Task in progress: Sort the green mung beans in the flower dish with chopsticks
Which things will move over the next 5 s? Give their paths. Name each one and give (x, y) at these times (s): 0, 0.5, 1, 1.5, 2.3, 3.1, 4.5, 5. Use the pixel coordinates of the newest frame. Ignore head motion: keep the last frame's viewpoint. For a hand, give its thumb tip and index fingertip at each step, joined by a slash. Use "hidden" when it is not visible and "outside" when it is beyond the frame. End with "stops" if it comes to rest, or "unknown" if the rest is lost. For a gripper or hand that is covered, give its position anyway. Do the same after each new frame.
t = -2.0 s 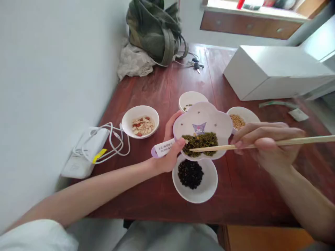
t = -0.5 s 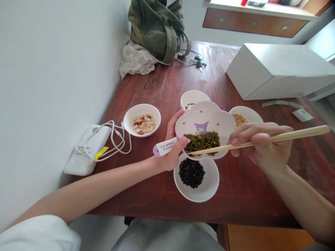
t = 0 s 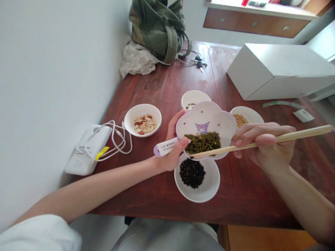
pair of wooden chopsticks: (261, 143) (264, 140) (257, 138) (257, 136) (260, 139) (265, 137) hidden (264, 162)
right hand: (266, 141)/(239, 148) (257, 138)/(239, 144) (255, 130)/(237, 142) (255, 127)/(237, 140) (260, 133)/(237, 144) (264, 131)/(240, 141) unknown

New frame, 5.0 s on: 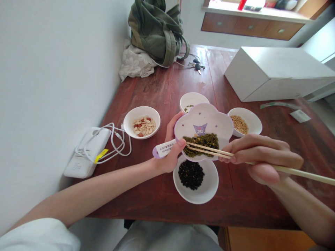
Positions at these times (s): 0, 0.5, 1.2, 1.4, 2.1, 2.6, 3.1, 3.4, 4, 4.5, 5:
pair of wooden chopsticks: (261, 162) (261, 157) (261, 152) (262, 156) (243, 124) (297, 104) (334, 149) outside (311, 162) (331, 169) (317, 147)
left hand: (183, 139)/(182, 112) (183, 141)/(180, 112) (184, 141)/(179, 113) (184, 141)/(179, 113) (186, 139)/(189, 117) (185, 137)/(187, 114) (180, 135)/(181, 115) (179, 132)/(179, 111) (183, 134)/(183, 111) (181, 133)/(178, 110) (178, 135)/(174, 111)
right hand: (260, 182)/(226, 162) (268, 164)/(234, 159) (260, 151)/(234, 158) (255, 154)/(235, 161) (293, 107)/(232, 136) unknown

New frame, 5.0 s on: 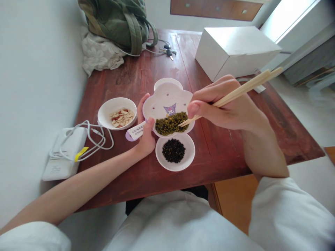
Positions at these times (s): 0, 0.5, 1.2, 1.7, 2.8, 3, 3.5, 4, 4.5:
purple flower-shaped dish of mung beans: (169, 109) (168, 110) (165, 110) (161, 105) (164, 124) (166, 126) (167, 128) (167, 128) (167, 133)
pair of wooden chopsticks: (231, 97) (220, 92) (211, 95) (200, 100) (194, 126) (197, 129) (215, 123) (219, 125) (212, 129)
left hand: (151, 118)/(145, 98) (149, 118)/(149, 102) (147, 117)/(148, 103) (142, 108)/(147, 96) (139, 118)/(148, 117) (138, 122)/(152, 119) (139, 124)/(153, 116) (140, 123)/(147, 119) (147, 122)/(157, 114)
right hand: (184, 114)/(201, 119) (185, 94)/(193, 113) (183, 95)/(188, 112) (198, 79)/(186, 102) (193, 117)/(184, 110) (192, 120)/(183, 109) (214, 110)/(199, 126) (213, 126)/(208, 129) (205, 130)/(200, 132)

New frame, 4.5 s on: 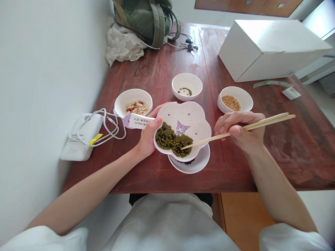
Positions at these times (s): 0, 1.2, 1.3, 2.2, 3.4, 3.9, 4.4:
pair of wooden chopsticks: (238, 131) (238, 132) (235, 133) (228, 134) (225, 137) (231, 145) (254, 127)
left hand: (163, 114)/(174, 108) (162, 109)/(170, 109) (161, 107)/(168, 108) (165, 108)/(171, 113) (162, 111)/(164, 119) (162, 113)/(164, 123) unknown
right hand: (230, 131)/(221, 133) (239, 112)/(227, 134) (240, 114)/(227, 134) (232, 116)/(220, 134) (235, 135)/(215, 134) (228, 157)/(217, 152) (289, 103)/(239, 128)

